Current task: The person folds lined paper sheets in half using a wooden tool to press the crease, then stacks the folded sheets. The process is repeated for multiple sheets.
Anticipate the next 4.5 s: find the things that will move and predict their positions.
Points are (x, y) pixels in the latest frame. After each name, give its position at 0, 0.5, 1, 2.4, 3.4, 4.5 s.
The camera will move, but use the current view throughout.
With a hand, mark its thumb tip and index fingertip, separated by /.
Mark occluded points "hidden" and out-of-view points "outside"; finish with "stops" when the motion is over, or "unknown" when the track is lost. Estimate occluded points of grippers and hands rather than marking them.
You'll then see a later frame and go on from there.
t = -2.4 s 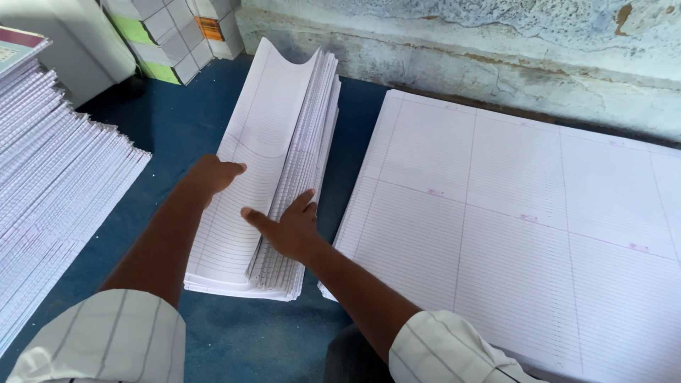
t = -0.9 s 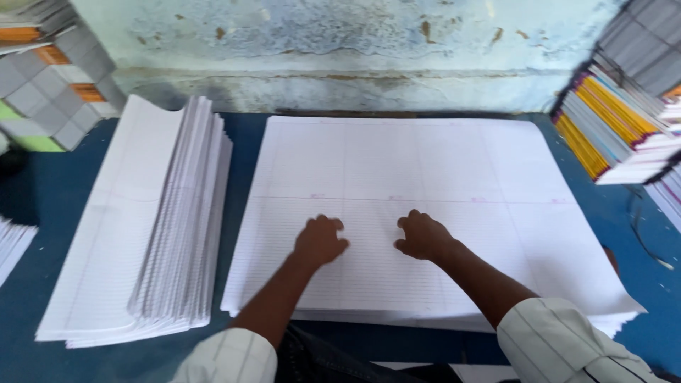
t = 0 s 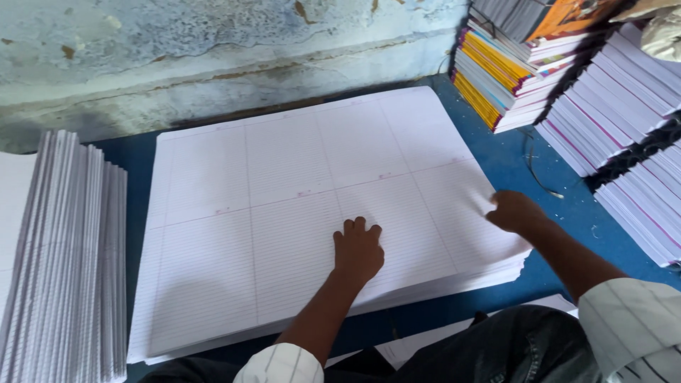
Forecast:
left hand: (373, 248)/(374, 234) (420, 254)/(415, 239) (462, 271)/(447, 249) (493, 272)/(477, 244) (505, 267)/(506, 242) (456, 192)/(453, 193)
right hand: (489, 217)/(495, 203) (521, 237)/(526, 230) (524, 228)/(524, 236) (528, 222)/(525, 238) (530, 228)/(525, 237) (514, 248)/(520, 254)

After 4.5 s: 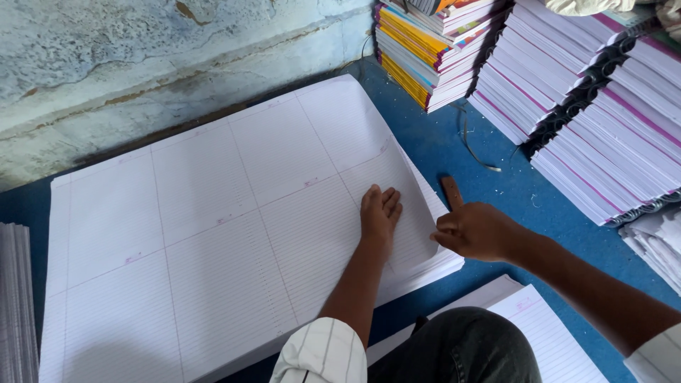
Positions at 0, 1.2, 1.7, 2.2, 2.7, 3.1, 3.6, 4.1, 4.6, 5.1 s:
left hand: (375, 186)/(377, 186) (342, 154)/(349, 161) (377, 146)/(352, 155) (386, 152)/(354, 153) (389, 168)/(358, 140) (393, 154)/(379, 155) (390, 158)/(381, 154) (380, 170)/(353, 136) (391, 156)/(382, 153) (386, 161)/(385, 171)
right hand: (435, 238)/(444, 241) (455, 256)/(452, 254) (453, 259)/(450, 256) (454, 259)/(450, 256) (453, 260)/(451, 256) (454, 259)/(452, 256) (454, 261)/(451, 257) (453, 261)/(450, 257) (453, 261)/(449, 256) (452, 255)/(451, 254)

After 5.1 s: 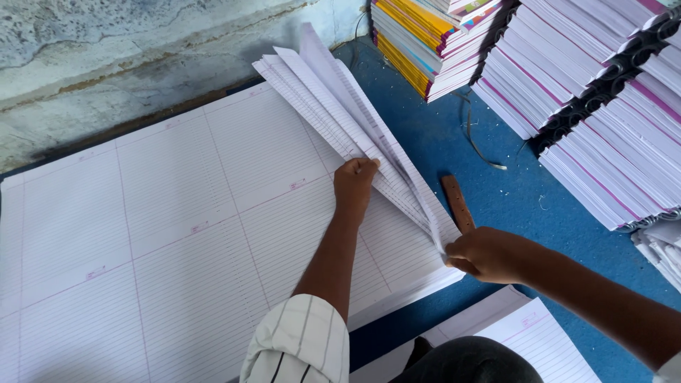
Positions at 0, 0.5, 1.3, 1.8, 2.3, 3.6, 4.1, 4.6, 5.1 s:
bunch of large lined paper sheets: (238, 214) (237, 216) (235, 215) (231, 216) (215, 223) (185, 246) (140, 257) (117, 264) (112, 266)
left hand: (378, 162)/(377, 173) (369, 158)/(371, 170) (368, 154)/(341, 145) (366, 158)/(362, 155) (341, 146)/(336, 162) (110, 282)/(108, 292) (52, 304)/(43, 307) (14, 320)/(3, 324) (6, 322)/outside
right hand: (451, 267)/(449, 265) (415, 204)/(434, 205) (405, 148)/(403, 165) (408, 164)/(416, 167) (349, 161)/(362, 166) (232, 238)/(249, 195) (194, 251)/(214, 198) (177, 257)/(194, 203) (171, 258)/(189, 204)

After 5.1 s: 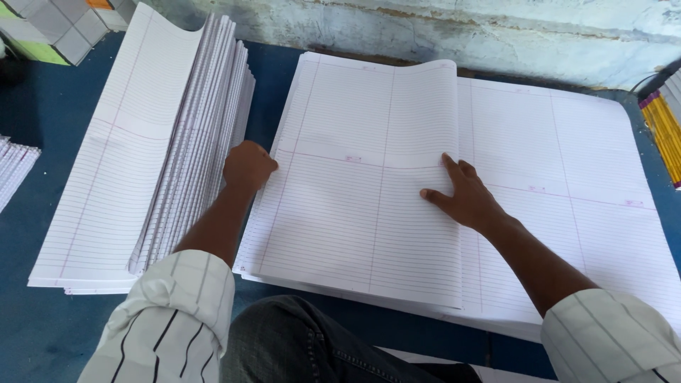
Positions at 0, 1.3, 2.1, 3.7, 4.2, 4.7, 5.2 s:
flat wooden creasing tool: hidden hidden hidden (676, 290) outside (574, 179) (475, 207)
left hand: (276, 165)/(266, 163) (268, 165)/(266, 167) (322, 183)/(295, 161) (350, 199)/(351, 148) (350, 199)/(352, 148) (355, 200)/(355, 151) (357, 199)/(356, 152)
right hand: (422, 191)/(449, 157) (426, 182)/(445, 153) (424, 187)/(437, 160) (659, 276)/(665, 271) (664, 257)/(667, 241) (552, 189)/(540, 161) (454, 214)/(444, 194)

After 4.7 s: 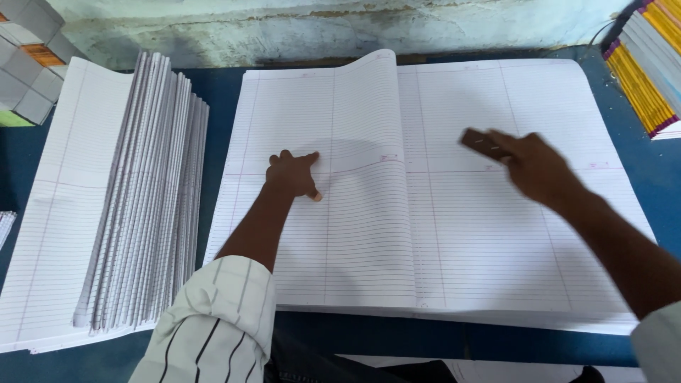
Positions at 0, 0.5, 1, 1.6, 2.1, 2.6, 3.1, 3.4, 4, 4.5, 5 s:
flat wooden creasing tool: (498, 151) (404, 198) (421, 182) (413, 113) (408, 79) (404, 73) (408, 107) (414, 134) (422, 186) (439, 242) (443, 275)
left hand: (319, 203)/(314, 155) (321, 203)/(314, 156) (321, 204)/(315, 157) (319, 205)/(313, 159) (316, 207)/(312, 159) (314, 208)/(311, 160) (316, 207)/(310, 159) (318, 205)/(303, 167) (325, 197)/(303, 181) stops
right hand: (507, 160)/(492, 133) (409, 203)/(397, 184) (428, 192)/(418, 171) (415, 122)/(412, 102) (412, 89)/(411, 70) (407, 84)/(409, 65) (410, 116)/(410, 97) (416, 144)/(412, 123) (426, 195)/(416, 175) (448, 247)/(427, 227) (452, 279)/(427, 261)

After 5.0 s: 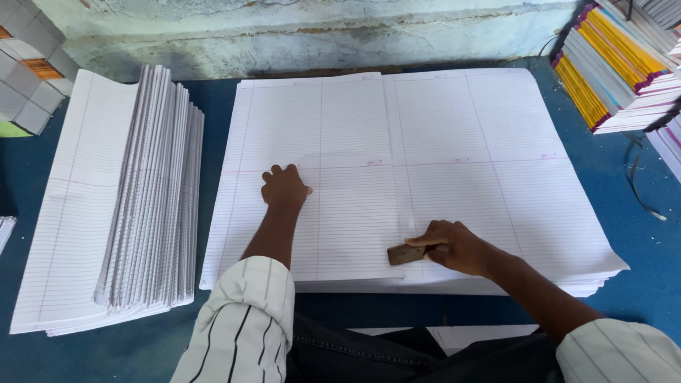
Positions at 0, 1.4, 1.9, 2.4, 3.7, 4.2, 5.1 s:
bunch of large lined paper sheets: (311, 170) (310, 171) (312, 171) (310, 171) (372, 167) (350, 167) (335, 170)
flat wooden creasing tool: (417, 251) (498, 189) stops
left hand: (311, 192)/(291, 179) (310, 190)/(290, 179) (311, 190)/(289, 178) (305, 187)/(289, 178) (295, 185)/(286, 186) (289, 177)/(287, 181) (297, 179)/(289, 180)
right hand: (426, 256)/(404, 242) (506, 201)/(505, 184) (422, 186)/(429, 176) (383, 168)/(393, 176) (427, 139)/(430, 146) (384, 163)/(390, 143) (338, 177)/(354, 151)

